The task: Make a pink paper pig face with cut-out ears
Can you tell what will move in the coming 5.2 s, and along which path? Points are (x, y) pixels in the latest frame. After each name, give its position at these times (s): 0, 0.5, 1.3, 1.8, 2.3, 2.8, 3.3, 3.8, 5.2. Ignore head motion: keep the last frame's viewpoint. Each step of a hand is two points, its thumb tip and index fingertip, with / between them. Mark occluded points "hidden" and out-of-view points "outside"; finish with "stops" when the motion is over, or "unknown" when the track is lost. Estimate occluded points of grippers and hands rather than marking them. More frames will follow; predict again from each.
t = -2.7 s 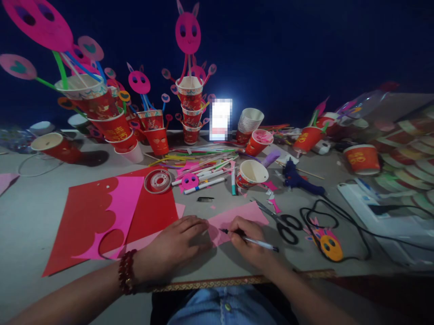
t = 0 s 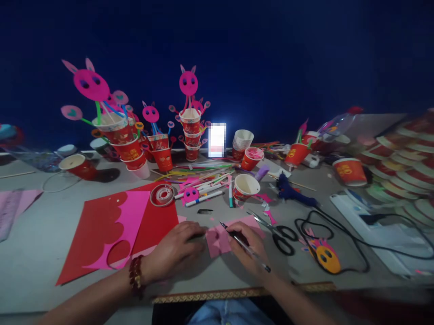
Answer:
thin black and white pen: (245, 247) (249, 242) (261, 240) (258, 236) hidden hidden hidden (210, 198) (210, 198)
black pen cap: (205, 211) (205, 211) (240, 238) (242, 241) hidden hidden hidden (200, 204) (200, 204)
white marker with green end: (231, 190) (231, 190) (231, 190) (231, 190) (231, 190) (228, 190) (226, 190) (246, 230) (245, 238)
green marker cap: (231, 202) (231, 202) (231, 202) (231, 202) (231, 202) (228, 211) (224, 223) (219, 239) (206, 208)
left hand: (197, 250)/(203, 252) (206, 214)/(205, 213) (238, 240)/(238, 239) (239, 244)/(240, 244) (198, 212)/(199, 205) (226, 199)/(222, 199) (226, 199)/(221, 198) (221, 245)/(218, 241) (201, 265)/(212, 258)
right hand: (231, 238)/(226, 233) (237, 236)/(235, 236) (256, 229)/(255, 256) (257, 230)/(255, 247) (238, 234)/(242, 243) (235, 233)/(238, 243) (232, 235)/(237, 244) (233, 229)/(232, 238) (227, 237)/(232, 240)

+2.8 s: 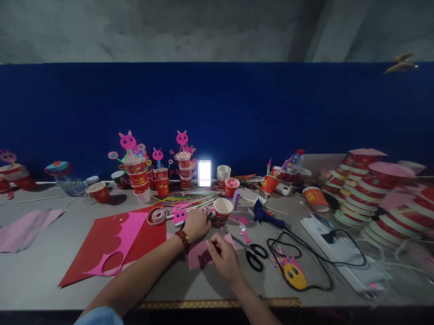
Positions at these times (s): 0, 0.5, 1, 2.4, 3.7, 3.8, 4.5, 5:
white marker with green end: (212, 214) (211, 213) (217, 238) (219, 249) (215, 263) stops
green marker cap: (209, 229) (203, 235) (195, 244) (191, 226) stops
left hand: (208, 218)/(206, 219) (208, 217)/(205, 218) (194, 245)/(193, 244) (180, 270)/(189, 266) (181, 272)/(192, 268) stops
right hand: (208, 241)/(212, 251) (206, 243)/(210, 253) (201, 228)/(202, 239) (202, 244)/(206, 247) (201, 257)/(200, 260) (201, 257)/(200, 261) (203, 260)/(202, 263) (204, 261)/(202, 265)

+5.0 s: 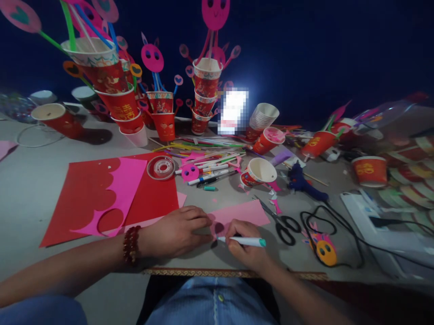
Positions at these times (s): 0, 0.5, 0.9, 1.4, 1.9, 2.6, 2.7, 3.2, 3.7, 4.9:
white marker with green end: (243, 240) (242, 237) (242, 237) (243, 238) (243, 240) (243, 237) (243, 237) (242, 237) (242, 239) (251, 234)
right hand: (232, 239)/(231, 245) (229, 233)/(230, 238) (229, 233)/(228, 237) (230, 235)/(230, 241) (231, 239)/(232, 244) (230, 235)/(230, 241) (230, 234)/(229, 240) (229, 234)/(229, 239) (230, 236)/(230, 241) (237, 231)/(239, 237)

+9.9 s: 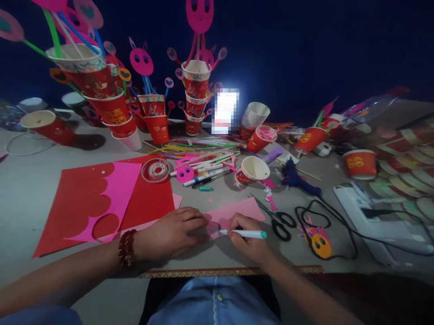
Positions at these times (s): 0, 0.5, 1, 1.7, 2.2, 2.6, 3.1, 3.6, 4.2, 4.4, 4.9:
right hand: (232, 231)/(234, 237) (233, 232)/(234, 238) (233, 231)/(235, 238) (233, 231)/(234, 237) (227, 235)/(228, 240) (225, 233)/(225, 239) (224, 233)/(224, 238) (225, 236)/(225, 239) (227, 239)/(227, 242) (228, 239)/(227, 243) (233, 231)/(234, 238)

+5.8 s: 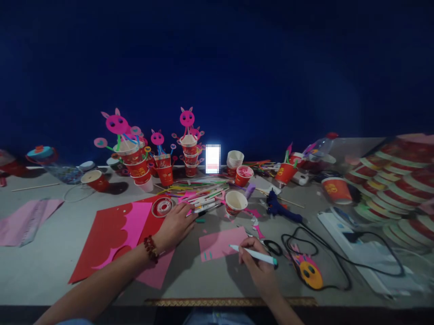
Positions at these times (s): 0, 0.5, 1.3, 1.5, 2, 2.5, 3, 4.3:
pink paper strip: (222, 243) (222, 243) (222, 243) (222, 243) (222, 243) (217, 244) (224, 242) (193, 208)
white marker with green end: (254, 255) (253, 253) (253, 255) (249, 257) (215, 219) stops
green marker cap: (201, 220) (215, 234) (227, 252) (225, 256) (212, 236) (203, 220) stops
black-handled scissors: (264, 244) (264, 244) (264, 244) (264, 244) (264, 244) (264, 244) (254, 242) (232, 260)
left hand: (195, 222)/(198, 218) (215, 235)/(217, 233) (228, 252)/(224, 256) (225, 255)/(221, 259) (201, 221)/(202, 219) (202, 241)/(206, 234) (201, 240)/(200, 241) (175, 226)/(171, 222)
right hand: (241, 246)/(242, 253) (241, 243)/(237, 249) (239, 244)/(239, 257) (232, 245)/(232, 259) (241, 248)/(236, 247) (223, 243)/(219, 241) (259, 248)/(253, 243) (230, 267)/(232, 266)

